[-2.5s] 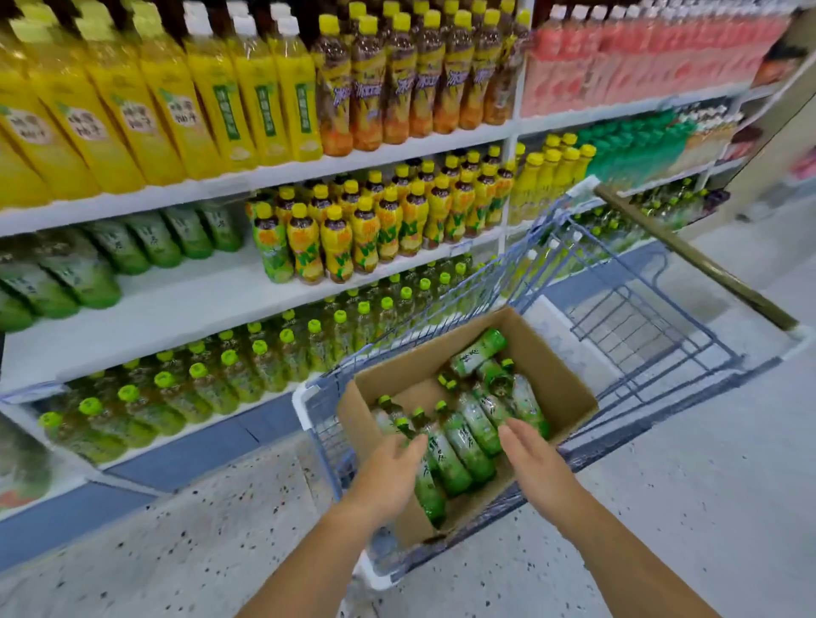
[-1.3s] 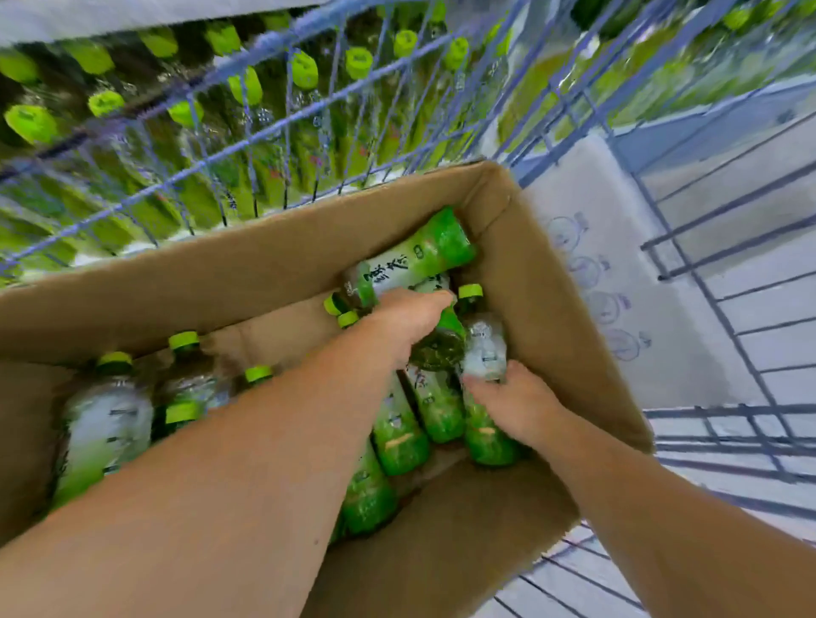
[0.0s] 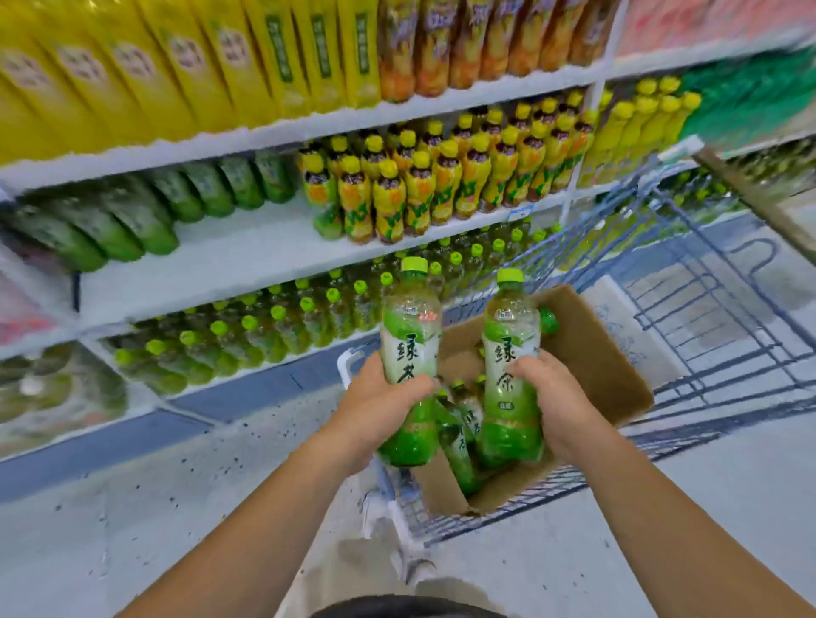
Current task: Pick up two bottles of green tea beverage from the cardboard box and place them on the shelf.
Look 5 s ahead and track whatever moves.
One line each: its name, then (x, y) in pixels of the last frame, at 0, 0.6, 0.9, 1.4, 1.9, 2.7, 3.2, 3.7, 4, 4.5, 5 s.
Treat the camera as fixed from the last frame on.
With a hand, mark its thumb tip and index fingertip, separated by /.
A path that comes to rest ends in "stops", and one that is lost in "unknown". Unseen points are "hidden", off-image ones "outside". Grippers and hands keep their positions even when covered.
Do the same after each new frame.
green tea bottle: (411, 363) (114, 377) (10, 338) (123, 270) (168, 227) (172, 204) (170, 197) (167, 195) (167, 196) (166, 201) (167, 208)
green tea bottle: (511, 367) (258, 337) (153, 297) (205, 250) (229, 218) (221, 194) (216, 188) (210, 187) (210, 189) (204, 195) (204, 202)
left hand: (436, 382)/(426, 361) (168, 367)/(162, 356) (63, 333)/(59, 329) (159, 281)/(142, 278) (198, 244)/(177, 229) (196, 243)/(185, 241) (190, 232)/(181, 245) (188, 231)/(181, 242) (187, 236)/(182, 238) (182, 234)/(177, 231) (164, 261)/(176, 263)
right hand: (498, 363)/(496, 354) (243, 331)/(255, 319) (117, 308)/(162, 295) (203, 269)/(207, 256) (223, 247)/(225, 228) (228, 235)/(231, 216) (222, 231)/(225, 205) (216, 230)/(221, 205) (216, 230)/(220, 205) (214, 225)/(217, 212) (217, 254)/(231, 246)

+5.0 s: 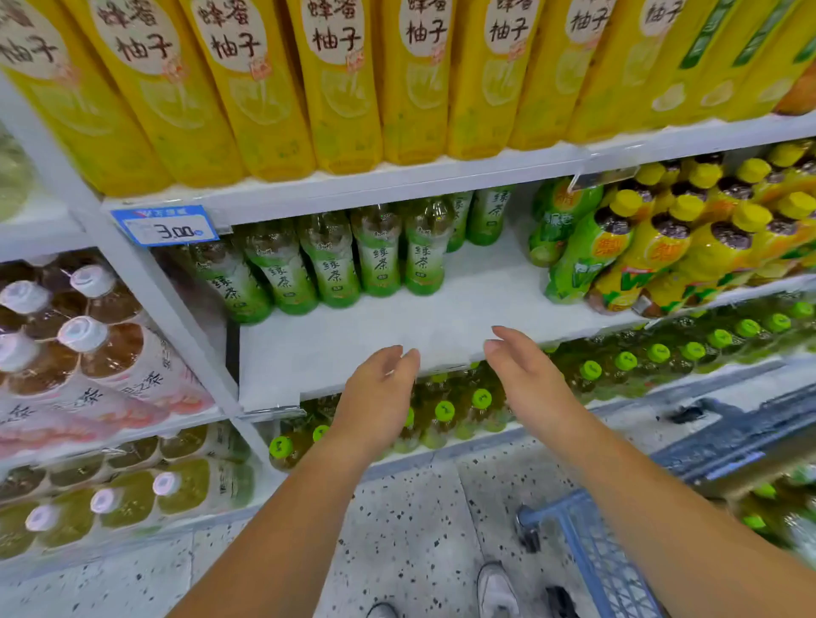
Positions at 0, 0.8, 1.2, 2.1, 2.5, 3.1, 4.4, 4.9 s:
left hand: (411, 345)/(404, 340) outside outside outside outside outside outside outside
right hand: (488, 339)/(489, 322) outside unknown

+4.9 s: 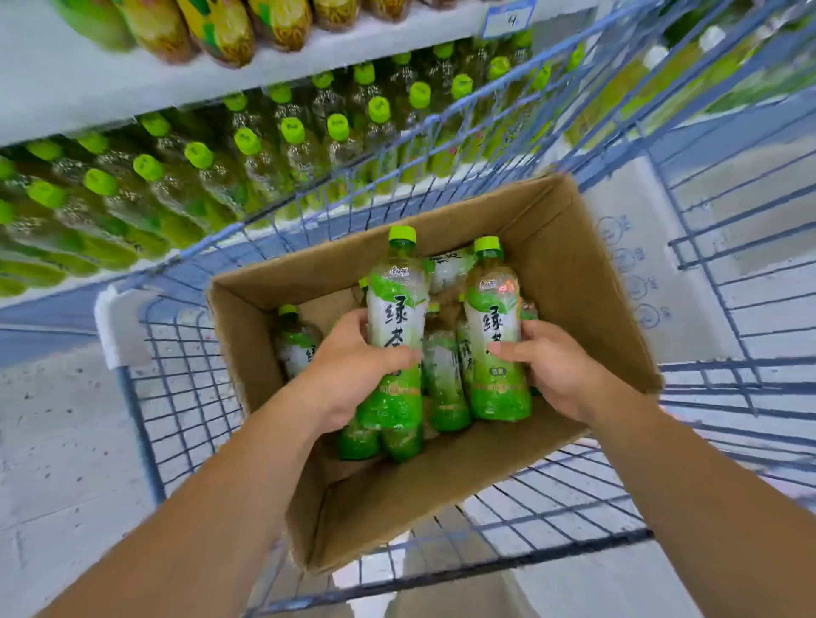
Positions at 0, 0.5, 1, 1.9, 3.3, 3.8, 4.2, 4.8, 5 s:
green tea bottle: (395, 331) (94, 338) hidden outside outside outside outside outside outside
green tea bottle: (495, 331) (391, 395) hidden outside outside outside outside outside outside
left hand: (425, 358)/(389, 322) (128, 384)/(130, 310) unknown
right hand: (486, 349)/(478, 333) (364, 439)/(349, 389) unknown

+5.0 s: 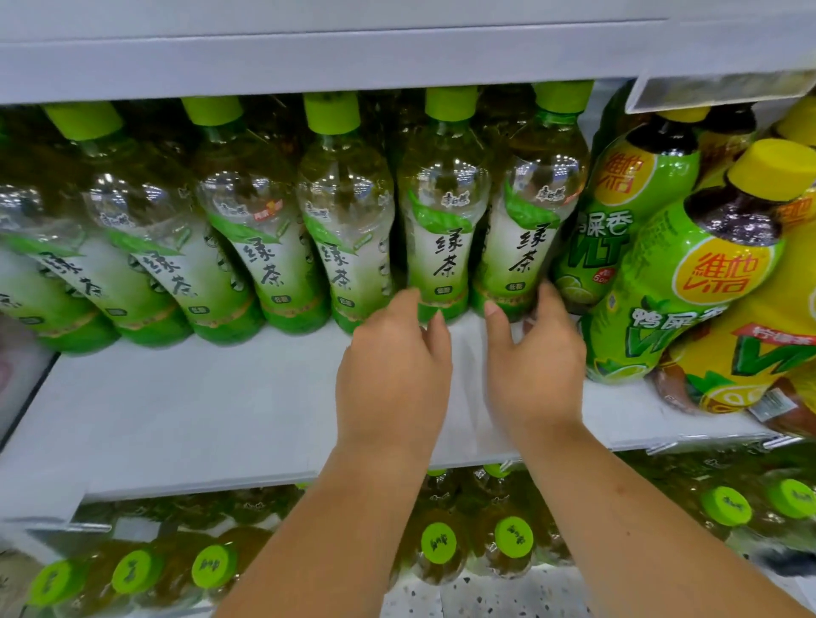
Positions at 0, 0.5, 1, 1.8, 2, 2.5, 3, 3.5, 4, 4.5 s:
green tea bottle: (348, 219) (349, 223) (353, 216) (360, 248) stops
green tea bottle: (533, 209) (528, 212) (534, 210) (524, 237) stops
left hand: (429, 307)/(407, 288) (373, 301)/(333, 261) (392, 293)/(335, 280) (381, 345)/(366, 314) (397, 415)/(392, 363) unknown
right hand: (491, 300)/(532, 275) (489, 308)/(528, 279) (496, 307)/(527, 282) (494, 362)/(509, 330) (534, 436)/(547, 389) unknown

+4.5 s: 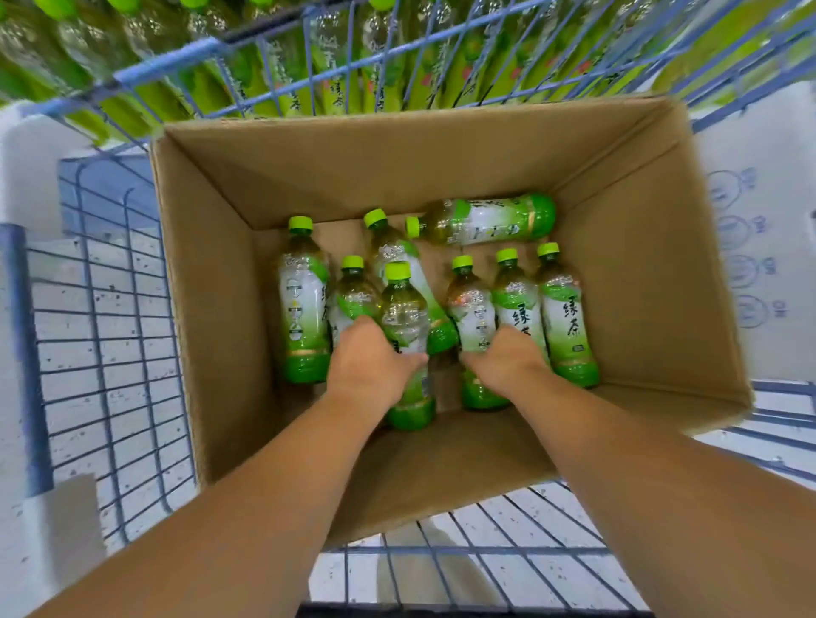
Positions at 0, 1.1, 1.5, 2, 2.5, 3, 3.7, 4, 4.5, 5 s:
green tea bottle: (405, 344) (359, 380) hidden hidden hidden hidden outside outside outside outside
green tea bottle: (476, 331) (583, 343) hidden hidden hidden hidden outside outside outside outside
left hand: (425, 354)/(381, 341) (469, 374)/(372, 327) unknown
right hand: (466, 354)/(490, 351) (555, 384)/(533, 352) unknown

